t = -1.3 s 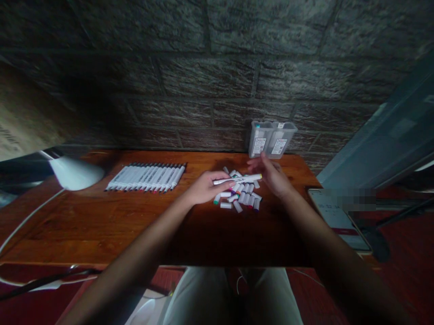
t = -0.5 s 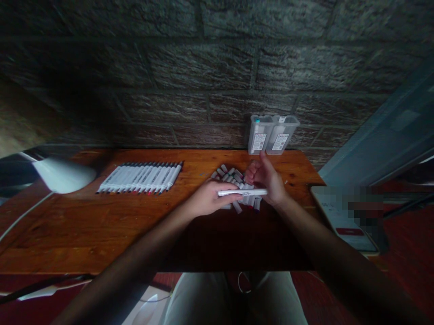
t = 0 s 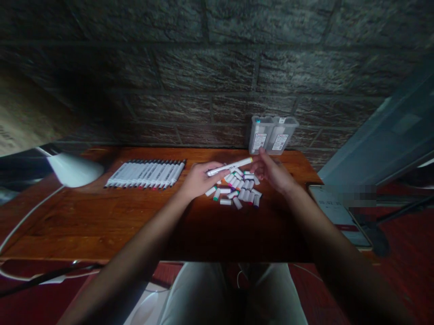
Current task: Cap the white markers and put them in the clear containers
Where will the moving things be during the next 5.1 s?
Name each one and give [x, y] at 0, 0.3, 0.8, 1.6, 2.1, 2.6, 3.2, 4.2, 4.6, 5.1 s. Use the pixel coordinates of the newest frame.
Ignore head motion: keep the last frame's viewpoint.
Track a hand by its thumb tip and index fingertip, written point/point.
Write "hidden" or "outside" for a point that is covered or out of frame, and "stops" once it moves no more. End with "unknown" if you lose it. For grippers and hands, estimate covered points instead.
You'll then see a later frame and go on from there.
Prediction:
white marker with yellow tip: [229, 167] [225, 166] [223, 168] [224, 169] [225, 167] [225, 167] [227, 172] [241, 188] [239, 185] [226, 169]
white cap with yellow end: [248, 161] [260, 159] [262, 166] [265, 178] [265, 178] [265, 178] [265, 178] hidden hidden hidden
white cap with yellow end: hidden hidden [259, 176] [254, 164] [257, 158] [264, 147] [249, 166] [261, 189] [259, 185] [243, 164]
left hand: [228, 175]/[227, 174] [225, 173]/[225, 172] [226, 172]/[225, 172] [226, 173]/[226, 173] [226, 173]/[225, 169] [228, 174]/[226, 171] [229, 179]/[228, 175] [241, 196]/[241, 194] [237, 189]/[239, 185] [227, 175]/[228, 172]
right hand: [259, 151]/[251, 167] [258, 158]/[257, 165] [256, 175]/[259, 175] [254, 167]/[255, 167] [257, 161]/[256, 157] [261, 154]/[264, 145] [250, 171]/[250, 168] [269, 147]/[251, 171] [266, 148]/[248, 169] [246, 164]/[247, 175]

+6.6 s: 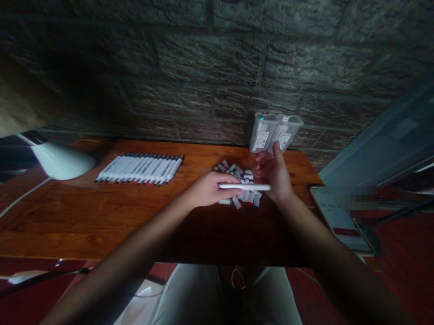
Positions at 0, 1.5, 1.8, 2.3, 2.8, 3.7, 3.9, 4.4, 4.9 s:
white marker with yellow tip: [243, 187] [229, 170] [227, 172] [227, 170] [229, 174] [242, 189] [241, 188] [232, 171] [209, 159]
white cap with yellow end: [266, 188] [247, 168] [245, 171] [250, 165] [249, 170] [262, 189] [260, 188] [252, 167] [260, 167]
left hand: [241, 195]/[241, 191] [231, 177]/[232, 170] [231, 179]/[231, 172] [228, 174]/[228, 172] [230, 179]/[231, 175] [242, 197]/[244, 191] [242, 197]/[244, 191] [233, 178]/[233, 173] [215, 164]/[210, 168]
right hand: [280, 140]/[258, 162] [248, 160]/[253, 178] [246, 165]/[249, 177] [248, 171]/[243, 164] [247, 178]/[243, 167] [267, 148]/[240, 173] [263, 152]/[240, 176] [255, 155]/[247, 166] [262, 169]/[260, 168]

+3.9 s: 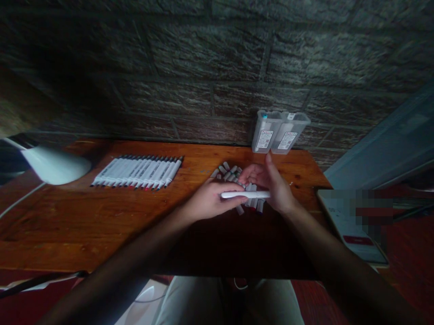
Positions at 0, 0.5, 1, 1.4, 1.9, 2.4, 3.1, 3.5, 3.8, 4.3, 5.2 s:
white marker with yellow tip: [244, 194] [233, 175] [209, 161] [214, 166] [222, 162] [224, 163] [233, 179] [232, 171] [231, 171] [233, 177] [245, 191]
white cap with yellow end: [265, 194] [255, 171] [263, 169] [264, 180] hidden hidden [266, 182] [266, 182] [266, 182] hidden hidden
white cap with yellow end: hidden hidden hidden hidden [236, 173] [252, 167] [261, 164] [266, 162] [263, 163] [252, 176] [269, 191]
left hand: [245, 203]/[247, 196] [235, 183]/[235, 176] [216, 166]/[210, 170] [219, 174]/[212, 176] [232, 177]/[227, 171] [233, 171]/[229, 175] [235, 185]/[234, 180] [233, 177]/[232, 176] [233, 177]/[232, 174] [234, 184]/[235, 174] [243, 197]/[247, 190]
right hand: [268, 155]/[243, 181] [259, 158]/[251, 169] [266, 172]/[263, 170] [263, 187]/[258, 187] [247, 176]/[244, 165] [255, 174]/[255, 167] [272, 185]/[271, 181] [270, 171]/[269, 160] [268, 170]/[265, 160] [257, 180]/[253, 177] [283, 144]/[262, 169]

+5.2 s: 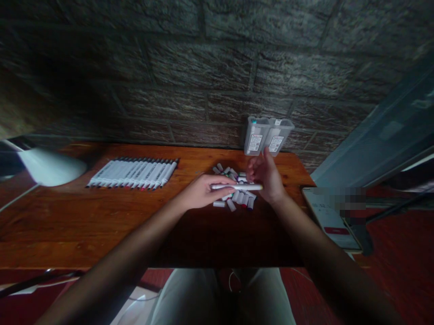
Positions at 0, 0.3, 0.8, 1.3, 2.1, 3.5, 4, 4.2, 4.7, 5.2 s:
white marker with yellow tip: [235, 187] [237, 191] [236, 191] [226, 173] [224, 175] [236, 186] [239, 189] [239, 190] [237, 190] [236, 188]
white cap with yellow end: [258, 187] [260, 192] [258, 193] [247, 170] [240, 171] [259, 184] [261, 188] [261, 189] [257, 191] [256, 187]
left hand: [234, 193]/[238, 187] [236, 197]/[239, 190] [237, 199]/[240, 191] [226, 177]/[226, 175] [224, 179]/[225, 179] [232, 193]/[238, 188] [236, 195]/[240, 190] [236, 196]/[240, 189] [234, 199]/[239, 190] [234, 193]/[236, 185]
right hand: [268, 144]/[251, 167] [270, 144]/[256, 169] [269, 147]/[255, 175] [248, 160]/[244, 167] [246, 172]/[241, 167] [261, 146]/[251, 164] [265, 144]/[255, 165] [268, 143]/[256, 165] [261, 150]/[249, 176] [262, 148]/[249, 169]

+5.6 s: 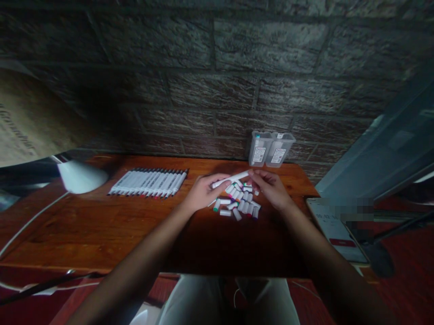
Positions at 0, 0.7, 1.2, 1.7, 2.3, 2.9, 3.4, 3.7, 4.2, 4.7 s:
white marker with yellow tip: [231, 180] [235, 177] [234, 172] [232, 172] [233, 172] [275, 117] [271, 131] [269, 138] [267, 148] [267, 148]
white cap with yellow end: [245, 174] [254, 171] [253, 170] [251, 175] [241, 184] hidden hidden hidden hidden hidden
left hand: [229, 186]/[231, 180] [229, 184]/[227, 176] [227, 180]/[224, 173] [220, 173]/[217, 162] [210, 165]/[213, 161] [202, 161]/[208, 165] [203, 161]/[209, 165] [204, 160]/[209, 166] [200, 177]/[197, 178] [187, 182]/[183, 183]
right hand: [250, 174]/[248, 185] [260, 169]/[256, 167] [259, 170]/[254, 168] [255, 173]/[252, 171] [241, 190]/[238, 188] [266, 123]/[270, 125] [259, 138]/[261, 141] [262, 137]/[262, 138] [258, 163]/[255, 165] [264, 161]/[259, 165]

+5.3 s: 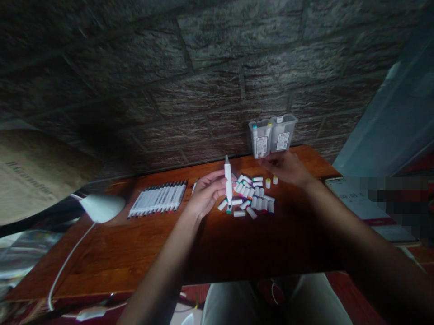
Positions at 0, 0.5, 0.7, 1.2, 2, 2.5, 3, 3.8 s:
white marker with gray tip: [229, 181] [224, 182] [223, 182] [222, 181] [225, 181] [225, 180] [219, 179] [219, 181]
left hand: [229, 182]/[229, 173] [225, 181]/[226, 173] [225, 181]/[226, 173] [221, 181]/[225, 169] [225, 184]/[227, 174] [227, 181]/[225, 173] [221, 179]/[217, 171] [223, 180]/[220, 174]
right hand: [261, 163]/[262, 168] [255, 175]/[255, 177] [253, 179]/[252, 180] [252, 183]/[251, 185] [252, 168]/[256, 179] [252, 166]/[254, 175] [253, 165]/[254, 174] [238, 205]/[235, 207]

